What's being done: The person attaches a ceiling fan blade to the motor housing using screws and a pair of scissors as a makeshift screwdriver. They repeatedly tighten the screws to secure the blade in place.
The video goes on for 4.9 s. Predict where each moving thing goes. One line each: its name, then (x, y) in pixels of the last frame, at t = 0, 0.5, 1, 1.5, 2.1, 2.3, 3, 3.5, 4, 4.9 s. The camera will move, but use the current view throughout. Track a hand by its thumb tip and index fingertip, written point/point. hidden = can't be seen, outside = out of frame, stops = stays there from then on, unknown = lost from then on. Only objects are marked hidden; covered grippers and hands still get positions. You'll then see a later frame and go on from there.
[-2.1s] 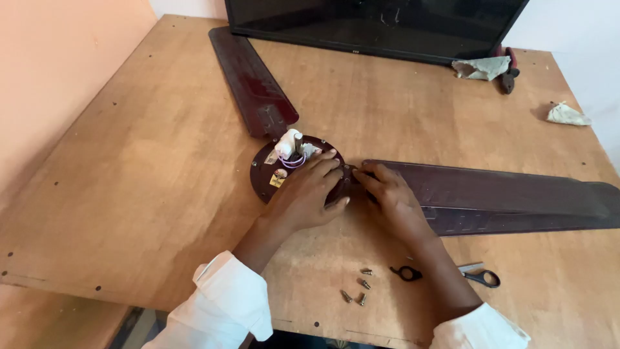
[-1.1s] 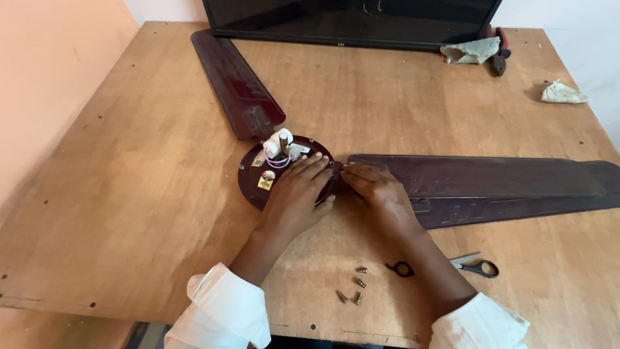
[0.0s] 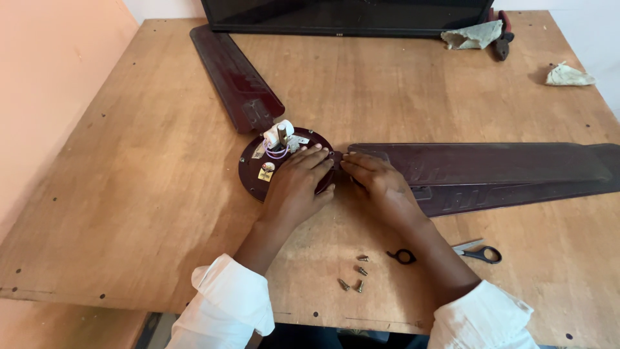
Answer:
small metal screw: (362, 258) (362, 258) (361, 259) (354, 172) (332, 151) stops
right hand: (355, 182)/(345, 162) (361, 226)/(356, 215) (367, 266)/(366, 262) (356, 172)/(351, 166) (338, 151)/(335, 144) (339, 150)/(336, 143) (341, 157)/(336, 148) (337, 157)/(334, 149) (333, 152)/(331, 146) (340, 154)/(335, 148)

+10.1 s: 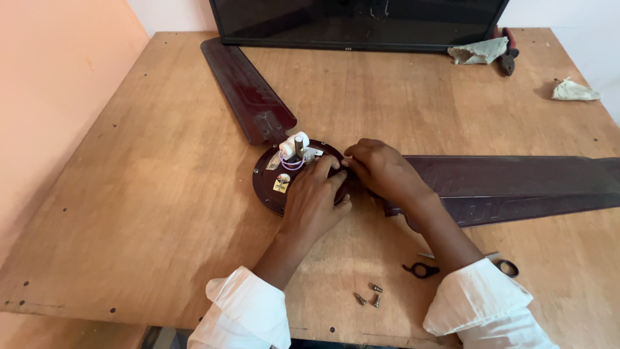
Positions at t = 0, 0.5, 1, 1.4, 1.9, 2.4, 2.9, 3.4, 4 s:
black-handled scissors: (429, 268) (429, 268) (464, 273) (450, 252) (360, 188) (378, 188) (386, 186) (389, 186) (406, 175)
left hand: (347, 198)/(343, 172) (351, 198)/(348, 170) (358, 198)/(347, 164) (378, 199)/(375, 178) (350, 171)/(346, 156) (358, 180)/(347, 166) (378, 207)/(356, 144) (369, 194)/(363, 177) (359, 176)/(354, 166)
right hand: (346, 160)/(346, 154) (444, 234)/(442, 220) (478, 282)/(473, 263) (457, 256)/(453, 246) (369, 188)/(365, 178) (372, 202)/(378, 187) (379, 197)/(387, 172) (391, 189)/(389, 177) (425, 169)/(422, 161)

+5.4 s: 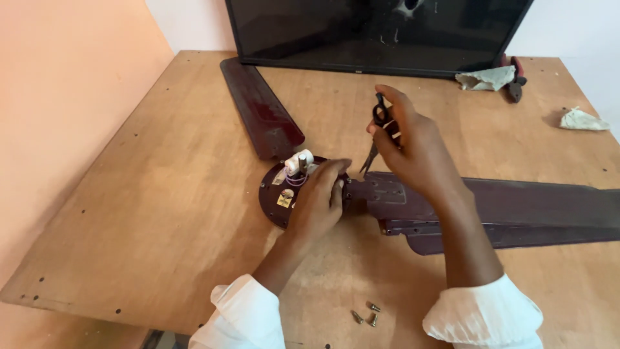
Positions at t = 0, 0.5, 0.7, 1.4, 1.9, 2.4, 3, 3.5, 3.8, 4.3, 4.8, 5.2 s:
black-handled scissors: (378, 137) (374, 135) (369, 139) (360, 140) (360, 139) (360, 136) (358, 133) (360, 133) (362, 130) (360, 129) (360, 138) (361, 142)
left hand: (339, 180)/(346, 160) (351, 169)/(359, 153) (351, 168)/(357, 154) (346, 169)/(356, 155) (348, 169)/(355, 158) (348, 169)/(356, 158) (342, 175)/(354, 157) (341, 180)/(355, 155) (341, 178)/(356, 152) (341, 181)/(355, 154) (344, 179)/(354, 159) (344, 178)/(356, 150)
right hand: (370, 128)/(379, 87) (366, 127)/(374, 86) (361, 132)/(359, 92) (361, 131)/(349, 96) (359, 131)/(349, 93) (369, 122)/(364, 93) (380, 130)/(357, 108) (362, 135)/(357, 114) (360, 131)/(359, 111) (402, 133)/(359, 114) (391, 131)/(357, 116) (388, 125)/(372, 119)

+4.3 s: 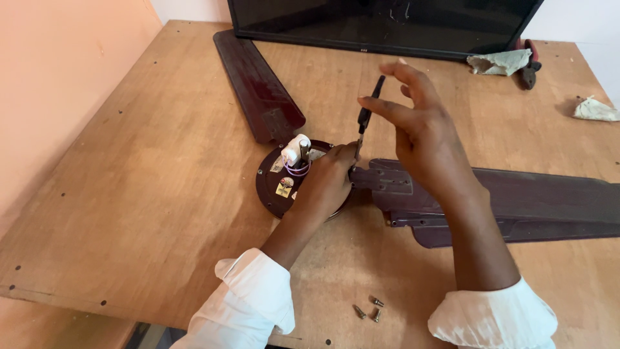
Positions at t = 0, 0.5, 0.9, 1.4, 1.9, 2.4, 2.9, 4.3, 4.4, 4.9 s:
black-handled scissors: (365, 118) (366, 129) (366, 133) (365, 134) (364, 133) (367, 132) (360, 134) (375, 143) (375, 142) (368, 135)
left hand: (343, 173)/(359, 145) (346, 171)/(357, 150) (346, 170)/(360, 140) (349, 171)/(355, 154) (348, 166)/(357, 151) (352, 167)/(356, 157) (347, 171)/(353, 156) (342, 175)/(364, 146) (341, 176)/(365, 145) (342, 174)/(362, 139)
right hand: (411, 123)/(365, 102) (399, 121)/(363, 104) (396, 115)/(379, 108) (397, 111)/(382, 105) (393, 111)/(377, 105) (393, 106)/(381, 95) (372, 113)/(374, 103) (370, 114)/(367, 101) (377, 113)/(375, 104) (378, 111)/(393, 107)

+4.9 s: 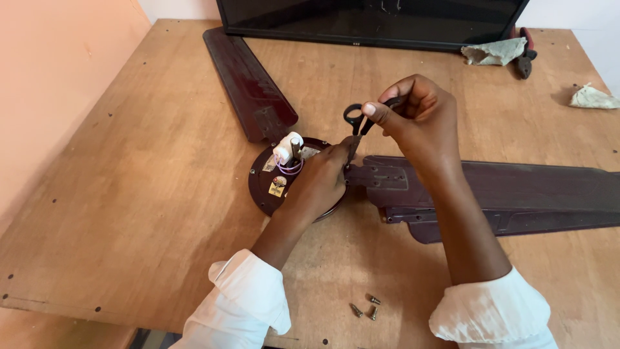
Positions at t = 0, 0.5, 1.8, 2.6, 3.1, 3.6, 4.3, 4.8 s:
right hand: (368, 107)/(383, 102) (367, 106)/(374, 100) (353, 122)/(354, 107) (370, 100)/(374, 102) (360, 109)/(373, 108) (359, 124)/(354, 110) (353, 111)/(359, 103) (376, 100)/(373, 103)

